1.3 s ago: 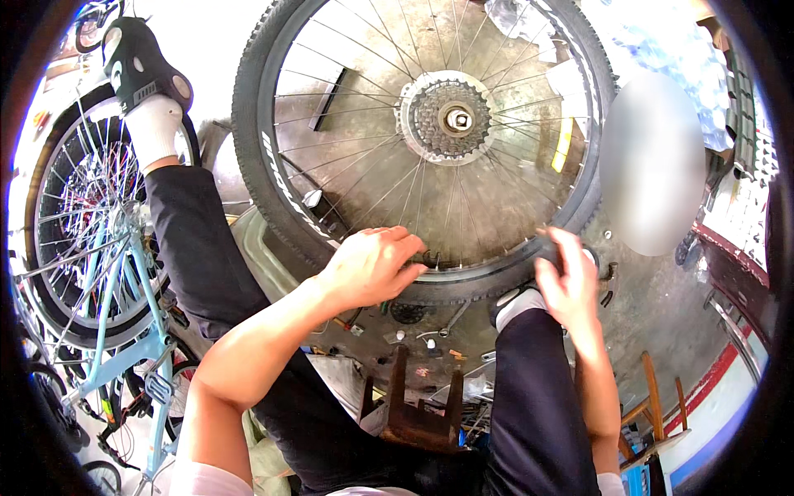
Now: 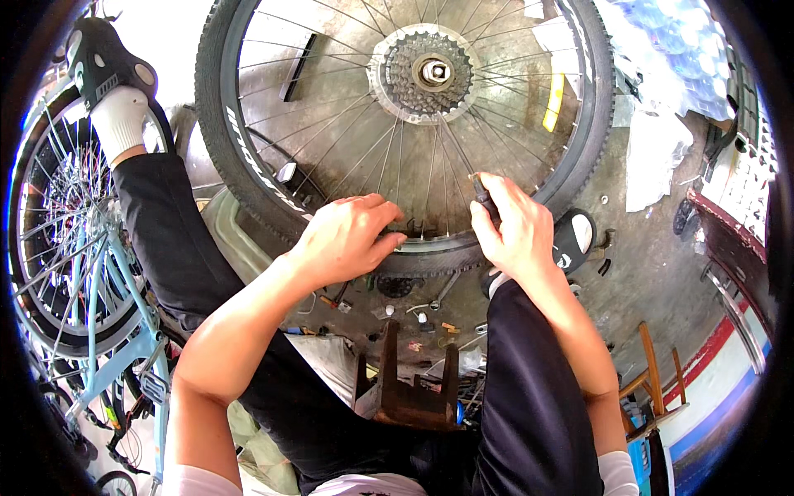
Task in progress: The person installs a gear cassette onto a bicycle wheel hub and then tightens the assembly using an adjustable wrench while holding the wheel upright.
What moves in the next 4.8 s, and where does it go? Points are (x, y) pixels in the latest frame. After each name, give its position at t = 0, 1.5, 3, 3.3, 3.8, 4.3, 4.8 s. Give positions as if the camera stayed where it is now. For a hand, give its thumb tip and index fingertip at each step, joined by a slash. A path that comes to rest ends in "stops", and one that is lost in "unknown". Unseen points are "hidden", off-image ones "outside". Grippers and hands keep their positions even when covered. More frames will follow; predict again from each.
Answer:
bicycle wheel with knobby tire and gear cassette: (412, 84) (389, 96) (414, 88) (419, 85) (404, 82) (400, 85) (390, 99)
screwdriver with brown handle: (478, 186) (510, 163) (602, 234) (585, 293) hidden hidden hidden
small metal freewheel socket tool: (437, 71) (437, 71) (437, 71) (437, 71) (437, 71) (454, 64) (499, 94)
left hand: (396, 240)/(393, 219) (409, 248)/(400, 230) (393, 243)/(391, 222) (397, 251)/(396, 230) (401, 249)/(396, 232) (410, 255)/(403, 234) (424, 269)/(408, 252)
right hand: (478, 205)/(483, 177) (507, 179)/(507, 150) (586, 228)/(592, 223) (586, 285)/(590, 291) (540, 155)/(556, 139) (447, 64)/(472, 62) (511, 102)/(526, 80)

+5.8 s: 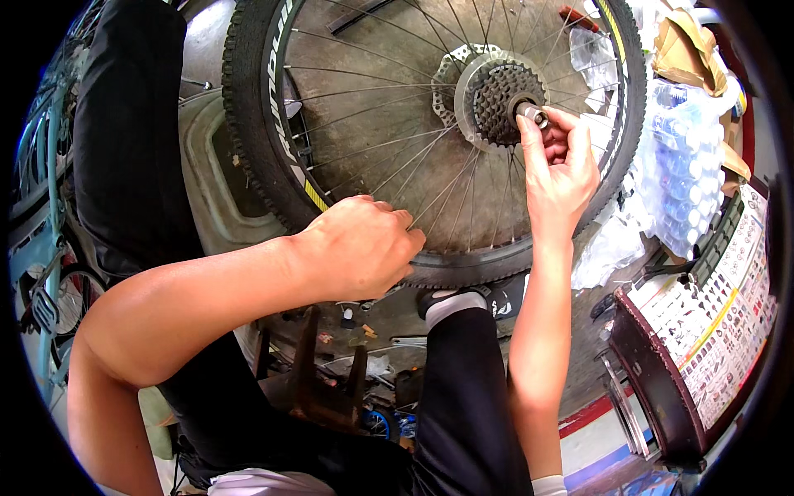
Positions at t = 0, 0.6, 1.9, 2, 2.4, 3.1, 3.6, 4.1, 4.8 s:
bicycle wheel with knobby tire and gear cassette: (449, 99) (490, 114) (489, 116) (487, 113) (452, 91) (515, 168) hidden outside outside
small metal freewheel socket tool: (533, 115) (533, 112) (533, 112) (533, 112) (484, 87) (619, 263) hidden outside (613, 420)
silver adjustable wrench: hidden hidden hidden hidden hidden hidden (588, 445) (647, 483) (595, 375)
left hand: (400, 272)/(390, 249) (392, 252)/(400, 229) (377, 225)/(385, 208) (376, 217)/(388, 199) outside (239, 108)/(233, 52) unknown
right hand: (522, 121)/(545, 115) (519, 310)/(521, 306) (404, 330)/(400, 333) (411, 310)/(407, 314) (429, 286)/(426, 291) (464, 392)/(458, 393) (585, 435)/(568, 439) (680, 481)/(660, 479) (633, 364)/(617, 353)

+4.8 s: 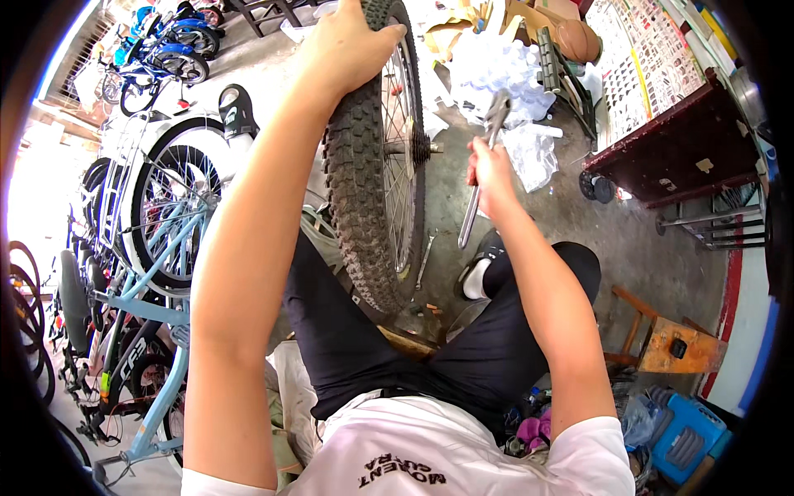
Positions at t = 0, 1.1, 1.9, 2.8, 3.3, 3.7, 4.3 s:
bicycle wheel with knobby tire and gear cassette: (372, 154) (381, 158) (378, 159) (371, 154) (366, 155) (366, 154) (352, 153)
silver adjustable wrench: (481, 167) (456, 215) (454, 207) (457, 211) (456, 200) (455, 197) (443, 185)
left hand: (397, 31)/(355, 2) (412, 37)/(367, 13) (413, 39)/(368, 18) (402, 42)/(358, 7) (395, 36)/(354, 1) (392, 34)/(356, 20) (376, 34)/(337, 20)
right hand: (474, 141)/(470, 150) (443, 194)/(443, 205) (442, 173)/(454, 176) (436, 177)/(455, 179) (448, 232)/(465, 208) (449, 248)/(455, 222) (439, 245)/(439, 208)

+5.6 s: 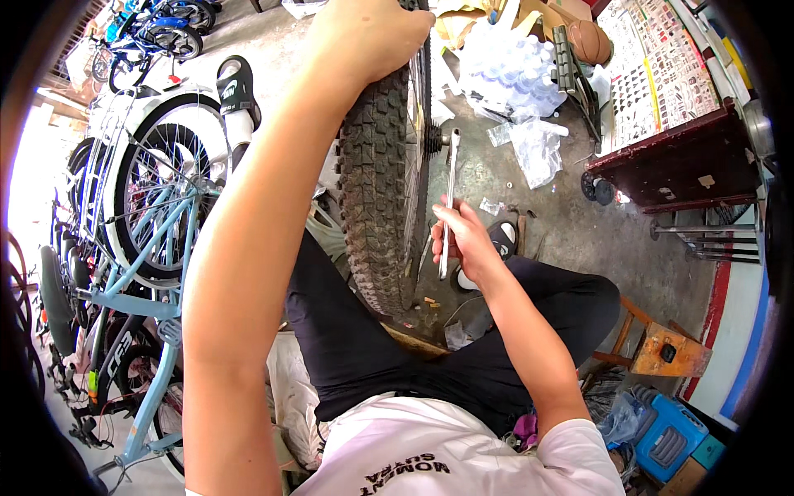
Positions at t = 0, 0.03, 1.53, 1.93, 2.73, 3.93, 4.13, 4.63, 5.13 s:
bicycle wheel with knobby tire and gear cassette: (385, 149) (383, 148) (414, 155) (398, 155) (401, 152) (385, 223) (375, 155) (382, 135) (386, 135)
small metal freewheel socket tool: (447, 140) (445, 139) (455, 146) (444, 144) (453, 151) (444, 154) (441, 155) (461, 148) (464, 145)
silver adjustable wrench: (449, 201) (446, 200) (479, 186) (479, 175) (472, 210) (477, 222) (476, 198) (461, 193) (446, 186)
left hand: (425, 9)/outside (425, 9)/outside (454, 16)/outside (435, 10)/outside (448, 33)/(404, 1) (397, 110)/(373, 42) (405, 181)/(367, 98) (367, 210)/(329, 131) (358, 227)/(316, 148)
right hand: (436, 207)/(438, 203) (434, 207)/(435, 205) (462, 168)/(466, 170) (455, 158)/(460, 172) (452, 167)/(467, 169) (457, 172)/(469, 168) (466, 146)/(482, 147) (456, 193)/(469, 175) (440, 191)/(454, 163)

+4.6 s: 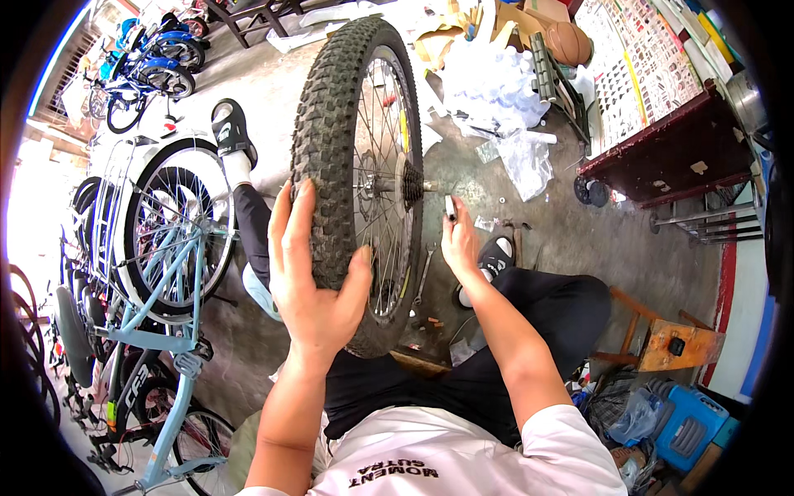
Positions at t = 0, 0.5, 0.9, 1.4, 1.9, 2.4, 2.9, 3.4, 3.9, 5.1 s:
bicycle wheel with knobby tire and gear cassette: (357, 184) (362, 181) (360, 185) (410, 188) (386, 183) (390, 184) (384, 183) (379, 185) (378, 184) (365, 187)
silver adjustable wrench: (453, 216) (437, 210) (435, 209) (441, 219) (441, 216) (445, 213) (444, 211) (442, 209) (442, 207) (453, 203)
left hand: (353, 250)/(308, 187) (345, 266)/(299, 203) (349, 266)/(303, 202) (413, 230)/(394, 131) (421, 58)/(419, 22) (434, 43)/(428, 20) (421, 49)/(411, 22) (396, 47)/(391, 23) (393, 45)/(383, 24) (366, 54)/(356, 24)
right hand: (447, 216)/(459, 197) (432, 215)/(443, 187) (427, 216)/(442, 193) (433, 229)/(440, 218) (428, 232)/(440, 221) (429, 237)/(449, 219) (432, 238)/(451, 218) (434, 241)/(450, 219) (434, 241)/(448, 221) (447, 214)/(451, 225)

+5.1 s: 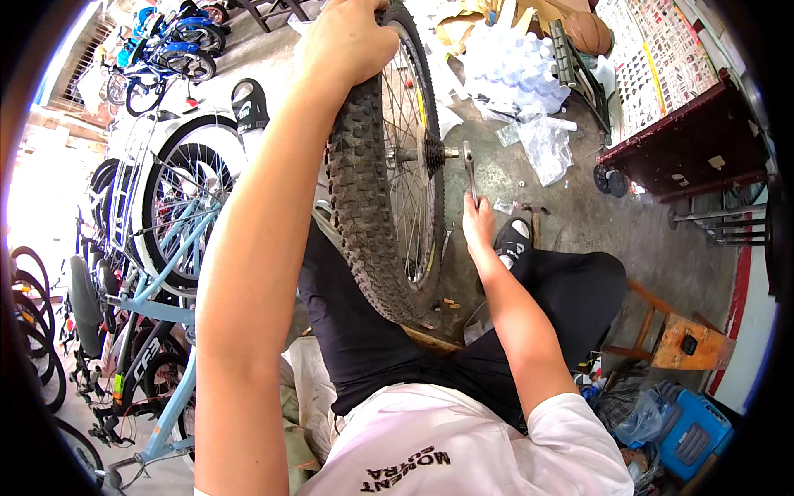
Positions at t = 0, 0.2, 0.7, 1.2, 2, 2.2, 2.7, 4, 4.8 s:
silver adjustable wrench: (473, 184) (482, 176) (493, 210) (477, 211) (469, 199) (474, 200) (468, 200) (452, 211) (474, 174)
left hand: (387, 28)/(378, 2) (381, 26)/(375, 3) (401, 21)/(392, 10) (399, 17)/(395, 8) (392, 7)/outside (396, 15)/(390, 10) (381, 20)/(384, 14) (398, 19)/(400, 8) (399, 28)/(397, 16)
right hand: (467, 194)/(470, 205) (478, 189)/(481, 203) (486, 208)/(492, 208) (461, 212)/(469, 206) (469, 248)/(466, 228) (476, 246)/(465, 229) (474, 248)/(459, 232) (463, 191)/(467, 178) (471, 180)/(477, 174)

